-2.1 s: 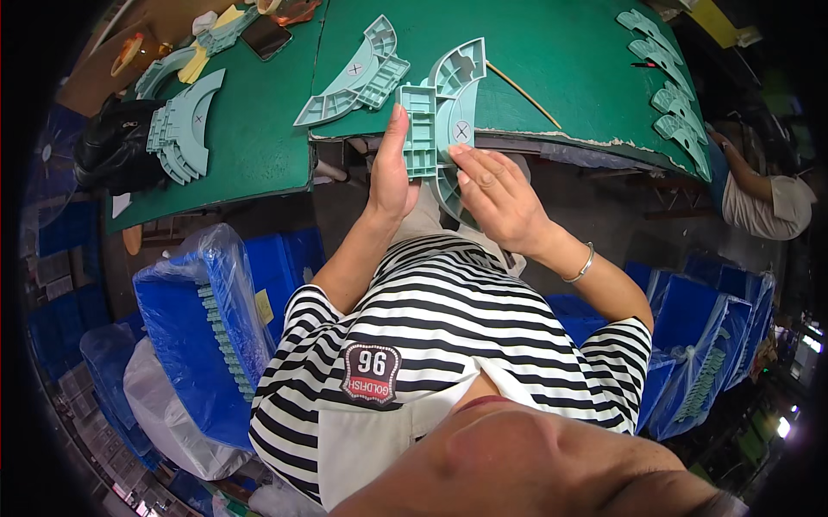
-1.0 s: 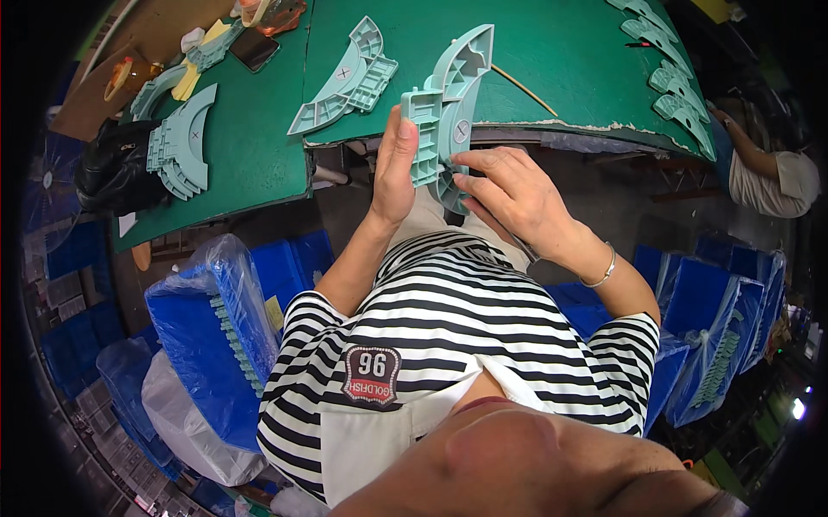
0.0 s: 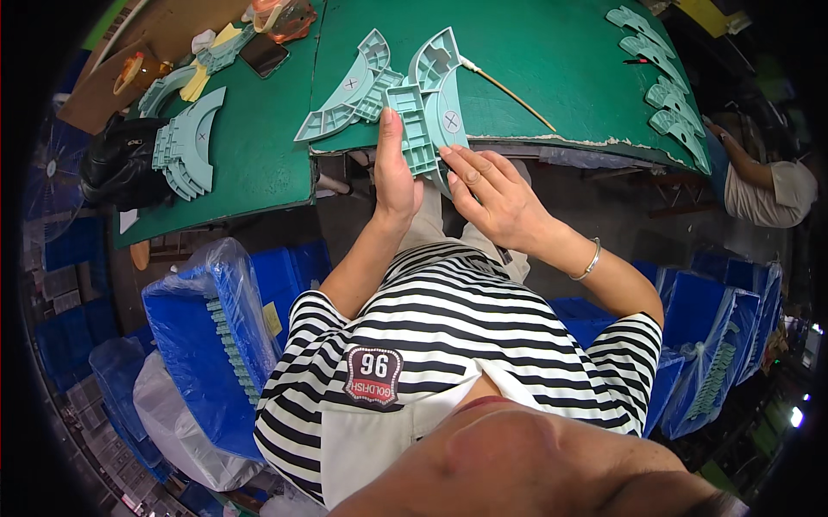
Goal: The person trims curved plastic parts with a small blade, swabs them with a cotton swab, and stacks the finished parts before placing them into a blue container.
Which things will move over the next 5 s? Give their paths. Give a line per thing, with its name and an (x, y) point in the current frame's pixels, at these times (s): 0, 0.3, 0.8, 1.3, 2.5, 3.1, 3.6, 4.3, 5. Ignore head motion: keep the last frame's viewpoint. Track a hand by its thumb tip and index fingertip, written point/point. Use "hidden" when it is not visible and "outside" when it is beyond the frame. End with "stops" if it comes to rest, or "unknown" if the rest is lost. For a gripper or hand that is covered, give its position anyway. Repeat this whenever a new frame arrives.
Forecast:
curved mint-green plastic part: (433, 119) (431, 119) (448, 133) (451, 143) (471, 151) (475, 152) (471, 149) (467, 145) (464, 141)
small dark trimming blade: hidden hidden (610, 205) (574, 143) (500, 233) (502, 235) (495, 238) (464, 183) (520, 249)
left hand: (381, 113)/(413, 97) (379, 111)/(412, 97) (388, 122)/(422, 102) (395, 118)/(431, 109) (418, 126)/(454, 119) stops
right hand: (465, 195)/(460, 177) (466, 189)/(460, 173) (584, 188)/(588, 182) (539, 135)/(536, 126) (480, 215)/(478, 201) (485, 219)/(494, 211) (485, 219)/(481, 201) (477, 211)/(471, 192) (493, 216)/(493, 196)

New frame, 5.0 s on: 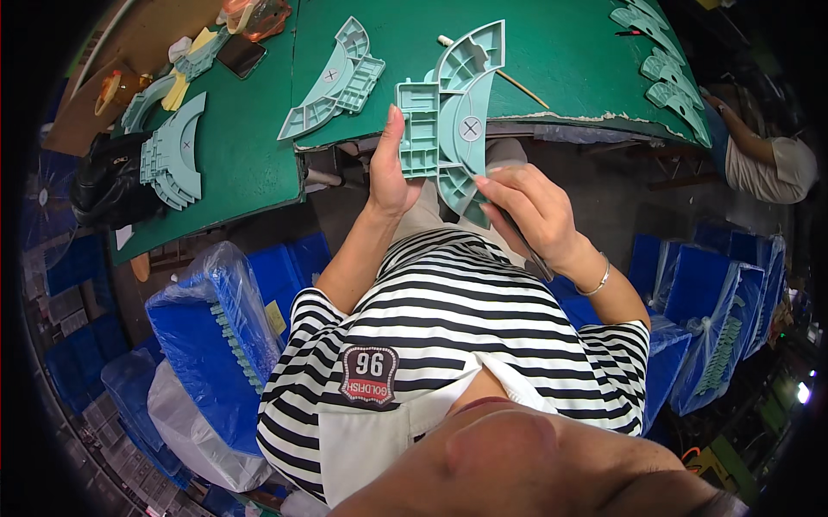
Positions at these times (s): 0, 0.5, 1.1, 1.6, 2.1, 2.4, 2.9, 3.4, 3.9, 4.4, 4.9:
curved mint-green plastic part: (452, 125) (446, 119) (432, 124) (409, 114) (314, 111) (320, 101) (320, 99) (345, 106) (318, 118) (332, 137) (363, 134)
small dark trimming blade: (517, 235) (533, 206) (547, 179) (536, 86) (498, 90) (467, 174) (463, 159) (451, 153) (511, 132) (462, 158) (442, 154)
long wooden cotton swab: (508, 79) (508, 79) (508, 79) (508, 79) (460, 63) (419, 153) (419, 140) (420, 151) (432, 102) (377, 141) (363, 160)
left hand: (388, 110)/(428, 95) (390, 107)/(429, 92) (371, 110)/(403, 93) (364, 108)/(385, 95) (284, 123)/(285, 103) (296, 116)/(283, 97) (294, 118)/(280, 103) (324, 122)/(311, 108) (315, 115)/(331, 114) (379, 142)/(372, 153) (394, 146)/(390, 155)
right hand: (487, 202)/(485, 182) (474, 183)/(471, 164) (532, 166)/(534, 144) (539, 106)/(534, 88) (502, 103)/(510, 98) (489, 183)/(481, 166) (474, 175)/(470, 163) (456, 161)/(463, 160) (494, 142)/(480, 138) (452, 162)/(456, 158) (465, 139)/(470, 133)

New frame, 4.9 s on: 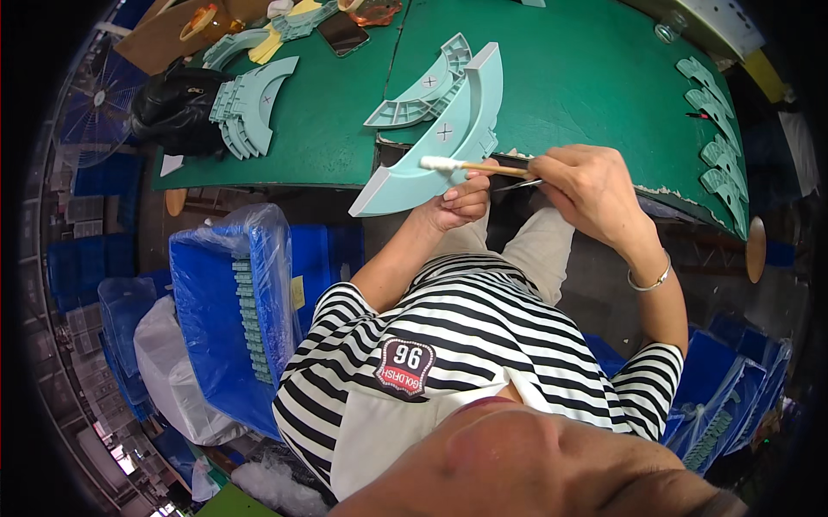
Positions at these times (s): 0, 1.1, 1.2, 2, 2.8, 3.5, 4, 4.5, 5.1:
curved mint-green plastic part: (450, 145) (373, 118) (320, 90) (273, 96) stops
curved mint-green plastic part: (428, 90) (428, 90) (428, 90) (428, 90) (411, 40) (519, 213) (522, 215) (517, 203) (517, 208)
small dark trimming blade: (521, 185) (623, 159) (624, 163) (589, 146) (614, 168) (583, 189) (559, 205) (547, 219) (533, 236)
long wooden cotton swab: (474, 167) (572, 100) (579, 107) (573, 120) (592, 142) stops
left hand: (475, 165)/(469, 172) (349, 103)/(367, 110) (295, 89)/(306, 94) (443, 76)/(482, 75) (359, 58)/(373, 45) (502, 191)/(514, 187) (511, 201)/(520, 189) (508, 190)/(515, 180) (508, 188)/(514, 181)
right hand: (545, 178)/(551, 174) (606, 148)/(603, 151) (610, 153)/(607, 157) (588, 149)/(598, 149) (613, 180)/(608, 173) (564, 207)/(560, 224) (560, 207)/(559, 222) (545, 246)/(545, 262) (536, 236)/(539, 251)

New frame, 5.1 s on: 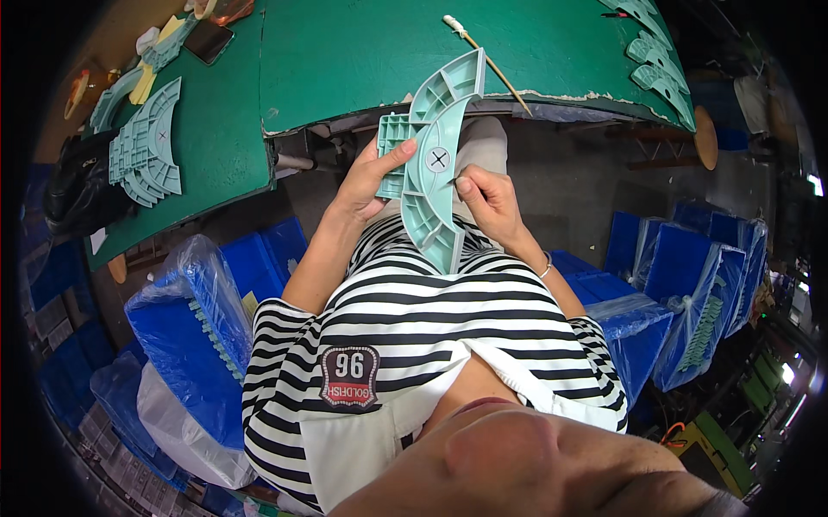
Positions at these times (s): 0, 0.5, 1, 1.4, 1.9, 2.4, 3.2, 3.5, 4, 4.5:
curved mint-green plastic part: (424, 159) (417, 133) (423, 131) (409, 127) (410, 130) (402, 131) (401, 152) (403, 155) (400, 145) (343, 96)
small dark trimming blade: (454, 181) (468, 150) (500, 150) (527, 156) (513, 121) (499, 98) (513, 74) (501, 57) (505, 56) (506, 85)
long wooden cotton swab: (490, 65) (490, 65) (490, 65) (490, 65) (490, 65) (490, 65) (473, 44) (474, 38) (487, 33) (461, 58)
left hand: (410, 139)/(418, 129) (406, 118)/(398, 97) (359, 103)/(386, 89) (341, 107)/(360, 82) (345, 102)/(379, 90) (346, 104)/(378, 92) (396, 162)/(405, 169) (397, 163)/(411, 178) (394, 156)/(409, 164) (316, 85)/(327, 73)
right hand: (456, 182)/(465, 195) (449, 158)/(458, 161) (481, 137)/(479, 169) (520, 146)/(517, 143) (504, 127)/(502, 126) (485, 108)/(486, 111) (501, 81)/(504, 89) (489, 67)/(508, 60) (498, 60)/(517, 56) (502, 94)/(503, 91)

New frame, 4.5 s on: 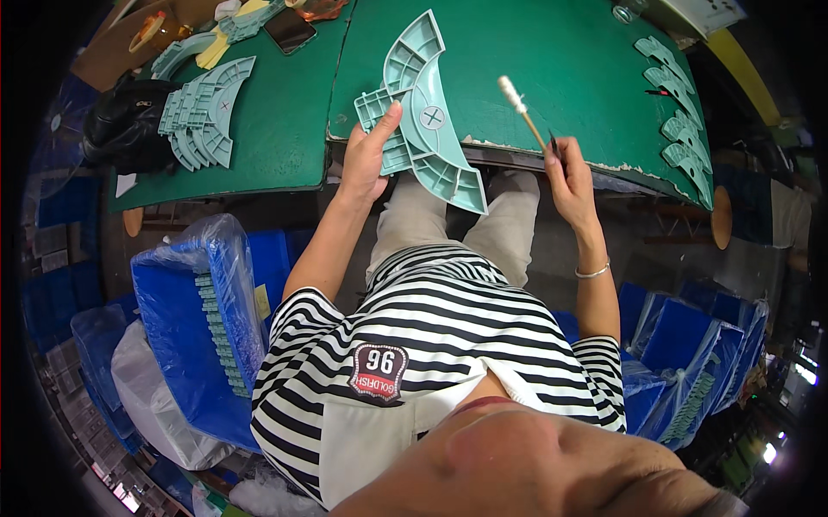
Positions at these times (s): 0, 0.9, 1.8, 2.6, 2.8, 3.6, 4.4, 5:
curved mint-green plastic part: (417, 121) (438, 155) (414, 107) (359, 57) outside outside outside outside
curved mint-green plastic part: hidden hidden hidden (604, 34) (604, 34) (604, 34) (596, 37) (440, 30)
curved mint-green plastic part: hidden hidden hidden (584, 34) (584, 34) (584, 34) (590, 45) (452, 47)
small dark trimming blade: (554, 145) (538, 171) (485, 185) (503, 172) (510, 162) (529, 130) (534, 141) (533, 137)
long wooden cotton swab: (524, 114) (508, 153) (478, 165) (466, 157) (514, 119) (526, 105) (533, 110) (540, 105)
left hand: (395, 104)/(404, 97) (432, 133)/(431, 123) (411, 105)/(395, 107) (348, 49)/(338, 43) (410, 2)/outside outside (567, 34)/(594, 29) (403, 59)/(445, 25)
right hand: (549, 152)/(551, 150) (545, 182)/(539, 172) (498, 199)/(506, 199) (493, 183)/(487, 202) (527, 157)/(529, 157) (537, 135)/(542, 126) (537, 151)/(554, 136) (550, 143)/(555, 136)

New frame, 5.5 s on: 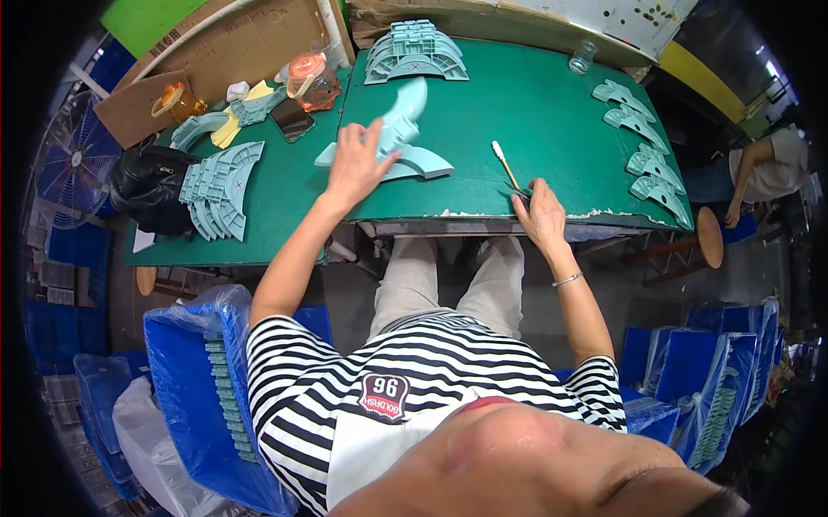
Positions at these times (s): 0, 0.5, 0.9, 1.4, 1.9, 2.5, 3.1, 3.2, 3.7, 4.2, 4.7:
curved mint-green plastic part: (399, 123) (431, 217) (455, 249) (454, 255) (450, 246) (447, 236) (446, 225) (448, 221) (452, 218) (461, 227) (461, 242)
small dark trimming blade: (520, 193) (495, 221) (480, 272) (475, 278) (485, 267) (516, 273) (550, 280) (573, 275) (503, 299) (502, 301) (493, 308)
long wooden cotton swab: (506, 167) (511, 184) stops
left hand: (395, 152)/(377, 120) (407, 213)/(416, 198) (446, 231)/(453, 230) (446, 236)/(453, 235) (443, 229)/(446, 226) (438, 219)/(436, 209) (401, 202)/(422, 195) (404, 201)/(430, 193) (414, 201)/(432, 187) (433, 212)/(452, 199) (429, 211)/(453, 205)
right hand: (521, 196)/(533, 189) (499, 229)/(491, 227) (483, 271)/(487, 282) (477, 277)/(484, 289) (469, 268)/(475, 272) (470, 260)/(480, 268) (552, 263)/(547, 250) (564, 264)/(559, 248) (478, 288)/(477, 267) (474, 290)/(472, 272) (468, 295)/(470, 281)

